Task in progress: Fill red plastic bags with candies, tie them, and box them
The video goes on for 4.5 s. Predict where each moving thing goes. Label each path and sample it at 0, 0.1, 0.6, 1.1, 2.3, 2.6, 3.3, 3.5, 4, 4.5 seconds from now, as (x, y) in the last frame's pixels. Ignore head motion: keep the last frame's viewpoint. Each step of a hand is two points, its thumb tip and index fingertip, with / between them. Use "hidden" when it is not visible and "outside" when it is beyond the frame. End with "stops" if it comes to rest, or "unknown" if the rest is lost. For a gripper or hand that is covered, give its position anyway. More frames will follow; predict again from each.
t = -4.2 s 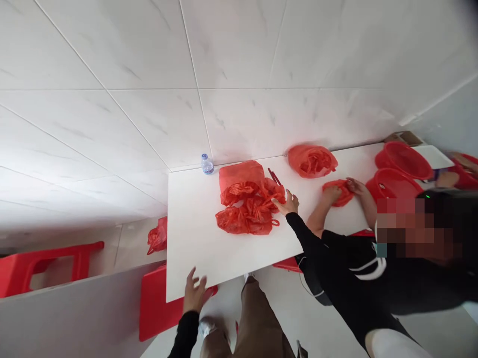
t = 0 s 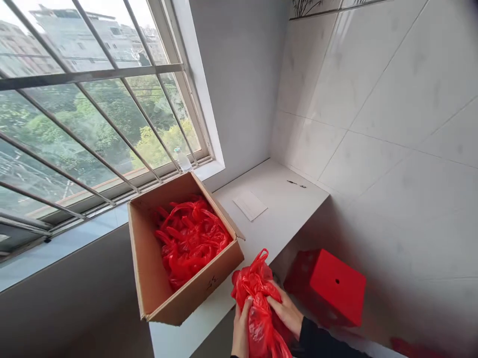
bunch of red plastic bags: (258, 303) (260, 285) (276, 228) (277, 194) (275, 183) stops
red plastic bag of candies: hidden hidden hidden hidden hidden hidden (281, 180) (283, 178) (286, 185) (282, 197)
left hand: (251, 296)/(250, 289) (254, 279)/(253, 273) unknown
right hand: (264, 293)/(259, 285) (265, 275)/(261, 269) (281, 212)/(278, 210) (278, 178)/(276, 180) (278, 181)/(278, 179) (277, 171)/(277, 175) (288, 175)/(284, 177) (289, 171)/(290, 175) (288, 176)/(285, 181) (290, 191)/(289, 193)

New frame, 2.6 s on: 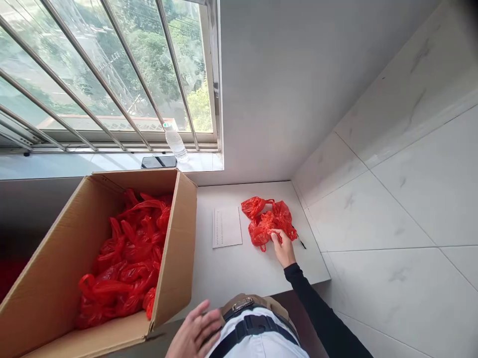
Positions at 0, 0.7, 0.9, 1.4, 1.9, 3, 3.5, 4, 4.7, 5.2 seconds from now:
red plastic bag of candies: hidden (256, 263) (262, 262) (259, 275) (256, 264) (264, 288) (268, 302) (261, 295) (252, 287) (255, 291)
right hand: (271, 231)/(269, 231) (269, 267)/(267, 258) (278, 260)/(277, 261) (270, 265)/(264, 263) (271, 266)/(268, 266) (283, 278)/(283, 276) (290, 288)/(285, 281) (269, 286)/(262, 283) (258, 271)/(250, 268) (256, 272)/(251, 273)

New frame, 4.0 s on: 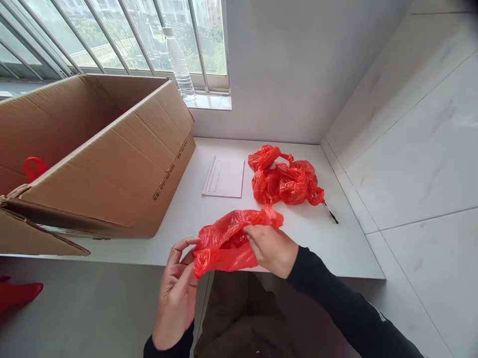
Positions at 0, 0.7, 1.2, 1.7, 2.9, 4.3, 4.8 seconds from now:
red plastic bag of candies: (232, 242) (226, 235) (228, 241) (221, 241) (231, 240) (239, 241) (241, 241)
left hand: (198, 254)/(196, 243) (200, 242)/(197, 238) (204, 231)/(199, 248) (192, 240)/(198, 248) (199, 239)/(206, 239) (205, 245)/(208, 236) (206, 244)/(209, 237)
right hand: (250, 235)/(241, 232) (244, 224)/(235, 220) (239, 224)/(234, 225) (232, 236)/(223, 232) (245, 233)/(241, 230) unknown

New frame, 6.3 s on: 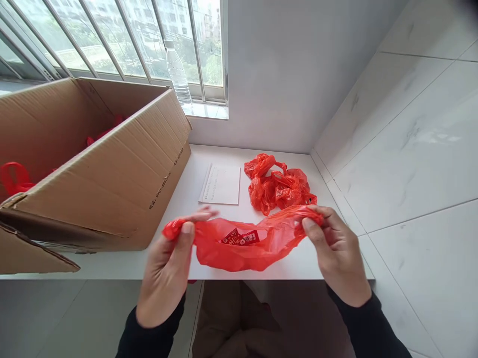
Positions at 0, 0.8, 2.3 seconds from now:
red plastic bag of candies: (240, 244) (248, 253) (239, 255)
left hand: (195, 225)/(210, 220) (261, 244)/(251, 260) (205, 271)/(202, 245)
right hand: (305, 221)/(303, 215) (253, 231)/(250, 228) (266, 243)/(263, 225)

